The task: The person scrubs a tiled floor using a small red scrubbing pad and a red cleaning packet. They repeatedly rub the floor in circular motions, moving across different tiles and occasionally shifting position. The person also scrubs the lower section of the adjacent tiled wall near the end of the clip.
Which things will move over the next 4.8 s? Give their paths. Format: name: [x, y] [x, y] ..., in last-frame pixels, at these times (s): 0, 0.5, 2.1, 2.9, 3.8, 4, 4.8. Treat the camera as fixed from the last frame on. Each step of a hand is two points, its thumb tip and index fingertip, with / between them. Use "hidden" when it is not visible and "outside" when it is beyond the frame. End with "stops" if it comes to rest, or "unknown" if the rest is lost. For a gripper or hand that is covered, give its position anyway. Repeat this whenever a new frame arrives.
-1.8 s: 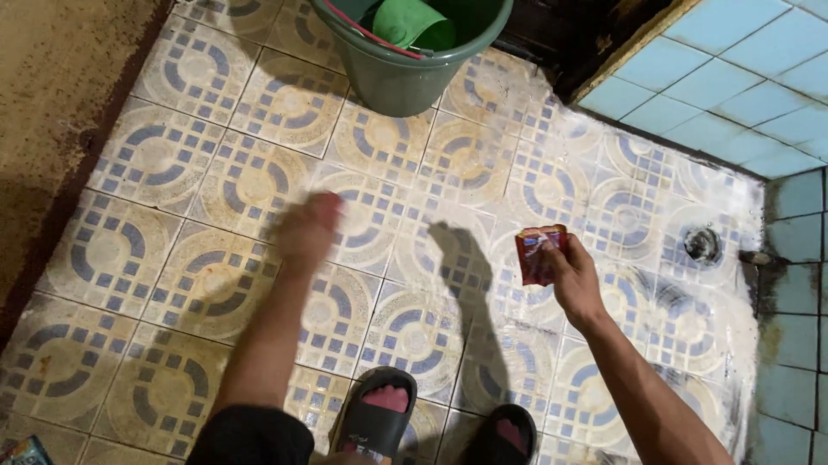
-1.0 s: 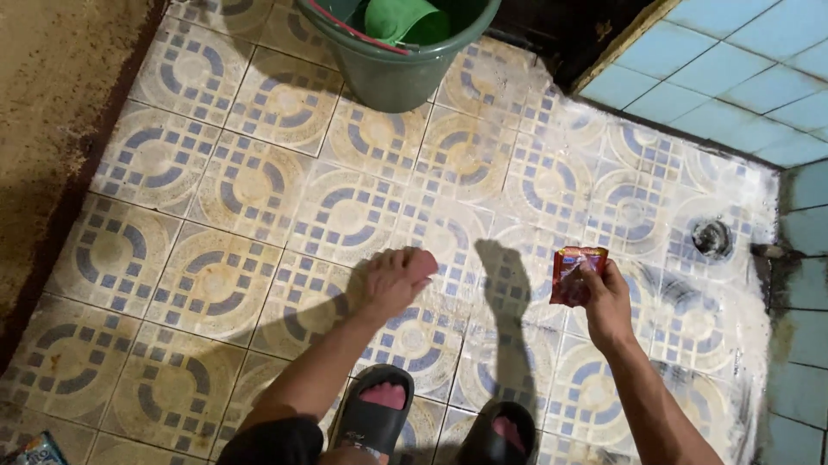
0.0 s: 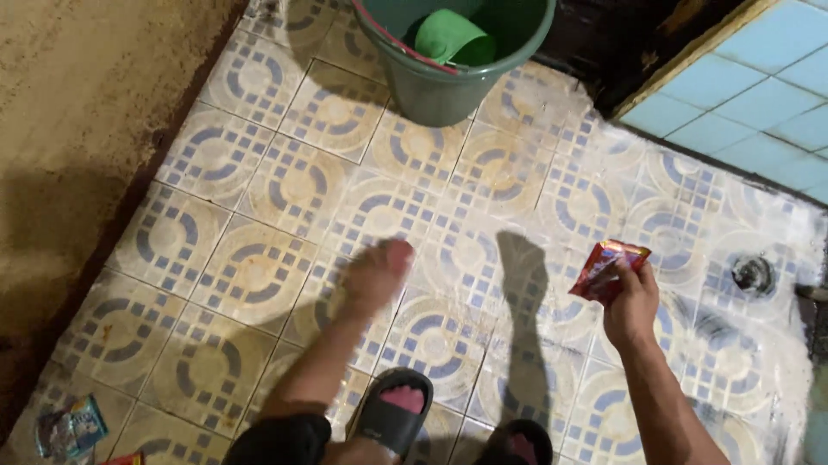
small red scrubbing pad: [396, 256] [361, 241] [346, 203] [446, 222] [429, 183] [413, 181] [394, 164]
red cleaning packet: [608, 270] [594, 269] [627, 290] [619, 284] [641, 305] [650, 317] [644, 320]
left hand: [411, 267]/[389, 252] [385, 253]/[364, 237] [386, 231]/[377, 222] [452, 232]/[427, 209] [432, 205]/[427, 195] [413, 187]/[418, 182] [407, 182]/[393, 165]
right hand: [621, 262]/[623, 262] [604, 259]/[608, 259] [641, 275]/[643, 276] [633, 272]/[635, 274] [657, 307]/[658, 296] [664, 310]/[663, 311] [657, 314]/[653, 316]

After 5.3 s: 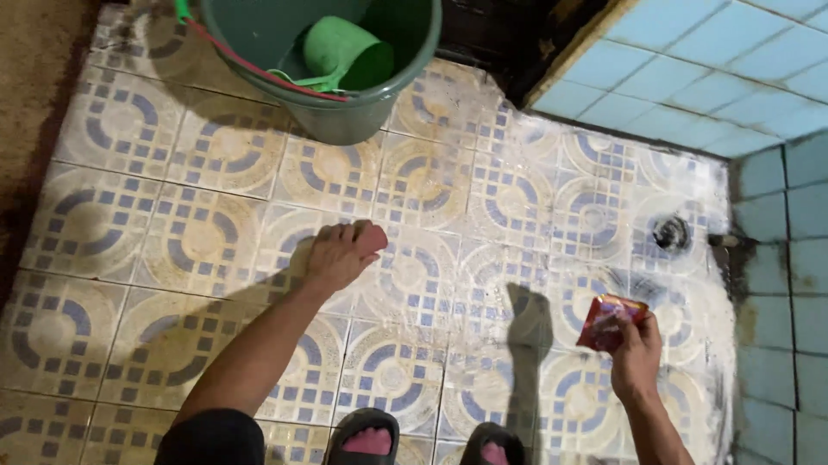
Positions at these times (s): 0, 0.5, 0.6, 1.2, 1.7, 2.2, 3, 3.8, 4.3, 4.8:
small red scrubbing pad: [370, 239] [399, 248] [357, 218] [357, 225] [440, 258] [454, 259] [432, 277] [311, 236] [354, 258] [346, 241]
red cleaning packet: [611, 323] [613, 331] [617, 330] [624, 340] [627, 351] [638, 369] [617, 355] [627, 358] [591, 320] [586, 323]
left hand: [366, 247]/[363, 240] [400, 252]/[394, 237] [363, 214]/[366, 237] [365, 227]/[369, 237] [441, 274]/[443, 266] [453, 271]/[448, 256] [454, 280]/[426, 291] [327, 252]/[301, 235] [368, 269]/[355, 255] [344, 245]/[340, 239]
right hand: [626, 317]/[625, 319] [626, 321]/[626, 325] [629, 322]/[630, 327] [637, 332]/[635, 334] [643, 342]/[640, 343] [653, 365]/[654, 367] [629, 348]/[631, 351] [639, 350]/[642, 350] [602, 312]/[602, 314] [596, 313]/[594, 311]

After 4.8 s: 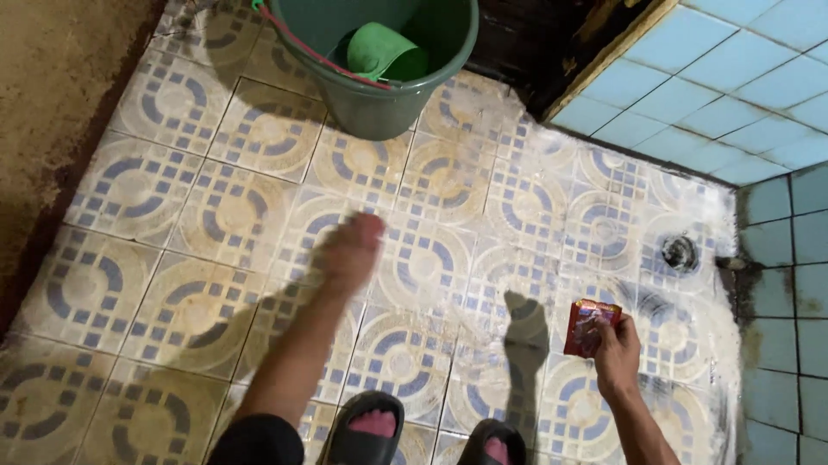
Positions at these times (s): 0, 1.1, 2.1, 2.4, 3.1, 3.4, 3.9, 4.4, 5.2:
small red scrubbing pad: [367, 229] [281, 197] [431, 230] [386, 211] [387, 222] [375, 224] [407, 237] [368, 214] [471, 295]
red cleaning packet: [591, 328] [637, 354] [629, 358] [630, 359] [623, 361] [625, 368] [630, 358] [634, 366] [570, 319]
left hand: [365, 232]/[362, 227] [296, 216]/[272, 198] [425, 236]/[428, 243] [386, 215]/[389, 234] [380, 241]/[378, 228] [383, 235]/[359, 222] [400, 250]/[390, 238] [376, 225]/[354, 220] [460, 322]/[462, 293]
right hand: [602, 319]/[600, 318] [650, 347]/[650, 348] [643, 353]/[643, 352] [642, 351]/[642, 352] [636, 354]/[635, 354] [636, 362]/[636, 359] [645, 353]/[644, 353] [651, 360]/[650, 361] [577, 308]/[579, 305]

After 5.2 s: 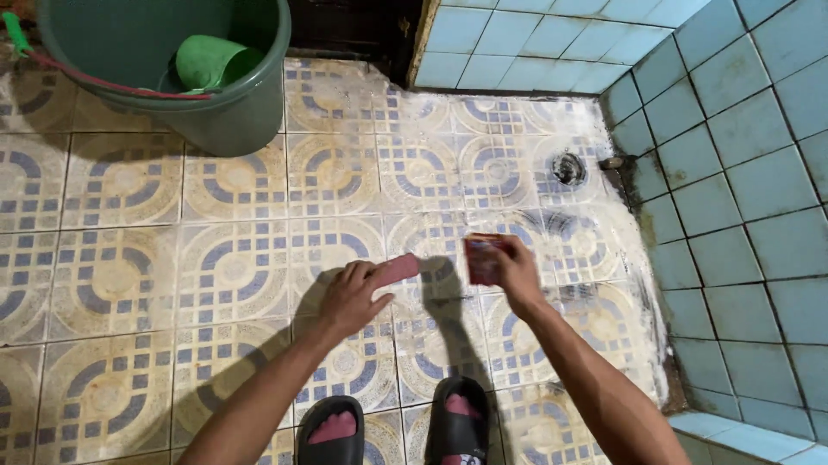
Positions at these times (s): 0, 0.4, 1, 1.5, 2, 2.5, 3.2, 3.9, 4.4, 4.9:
small red scrubbing pad: [393, 270] [406, 279] [424, 291] [424, 269] [473, 218] [463, 221] [457, 211] [388, 256] [428, 243] [466, 219]
red cleaning packet: [485, 260] [382, 261] [298, 267] [313, 271] [311, 240] [336, 271] [324, 262] [311, 268] [336, 269] [339, 268]
left hand: [391, 299]/[384, 272] [374, 268]/[365, 268] [301, 278]/[310, 245] [316, 277]/[332, 249] [328, 256]/[339, 230] [327, 250]/[330, 282] [314, 245]/[329, 259] [299, 245]/[312, 258] [330, 246]/[344, 261] [330, 249]/[343, 263]
right hand: [487, 247]/[489, 244] [393, 246]/[394, 243] [421, 306]/[414, 277] [431, 270]/[417, 265] [461, 218]/[455, 231] [458, 218]/[459, 230] [446, 210]/[443, 218] [390, 261]/[391, 252] [437, 234]/[434, 250] [475, 216]/[462, 226]

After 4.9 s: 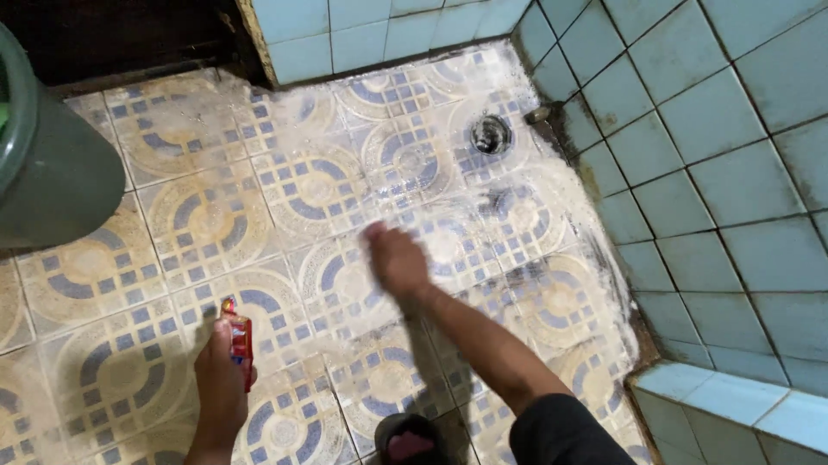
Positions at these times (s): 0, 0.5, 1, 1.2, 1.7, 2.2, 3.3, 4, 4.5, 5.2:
small red scrubbing pad: [376, 235] [371, 229] [387, 213] [255, 348] [243, 320] [239, 356] [293, 286] [203, 314] [177, 335] [276, 281]
red cleaning packet: [239, 342] [207, 336] [125, 410] [94, 427] [97, 420] [84, 428] [96, 414] [71, 430] [67, 420] [81, 421]
left hand: [219, 327]/[245, 331] [191, 333]/[208, 323] [118, 400]/[130, 412] [106, 415]/[101, 424] [109, 428]/[89, 428] [108, 443]/[83, 434] [113, 422]/[92, 412] [88, 440]/[65, 434] [70, 442]/[57, 437] [78, 440]/[86, 440]
right hand: [382, 233]/[377, 241] [372, 240]/[379, 222] [375, 227]/[381, 218] [280, 342]/[276, 323] [235, 337]/[243, 331] [228, 370]/[251, 361] [287, 313]/[287, 287] [217, 331]/[210, 295] [198, 361]/[189, 338] [265, 326]/[264, 282]

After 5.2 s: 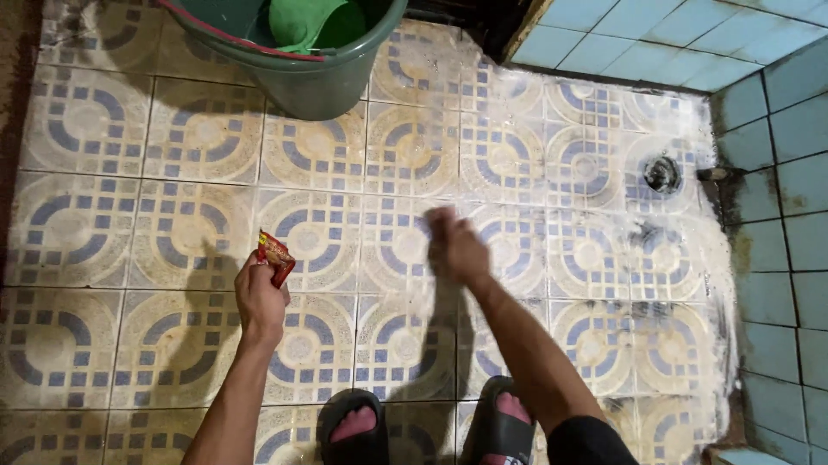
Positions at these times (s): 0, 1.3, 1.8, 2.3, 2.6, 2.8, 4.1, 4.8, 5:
small red scrubbing pad: [441, 218] [450, 265] [472, 263] [474, 264] [451, 258] [454, 263] [355, 290] [476, 215] [393, 281]
red cleaning packet: [274, 257] [316, 262] [377, 261] [384, 246] [400, 242] [393, 235] [305, 243] stops
left hand: [266, 271]/[274, 273] [311, 257]/[320, 275] [383, 264]/[358, 282] [398, 249]/[372, 275] [413, 247]/[385, 269] [401, 243]/[378, 262] [304, 237]/[310, 258] [302, 246]/[312, 266] [302, 237]/[311, 258]
right hand: [419, 251]/[429, 216] [422, 295]/[427, 271] [456, 284]/[467, 257] [464, 289]/[470, 262] [439, 272]/[451, 251] [445, 281]/[454, 258] [354, 306]/[358, 285] [464, 233]/[475, 214] [391, 289]/[392, 264]

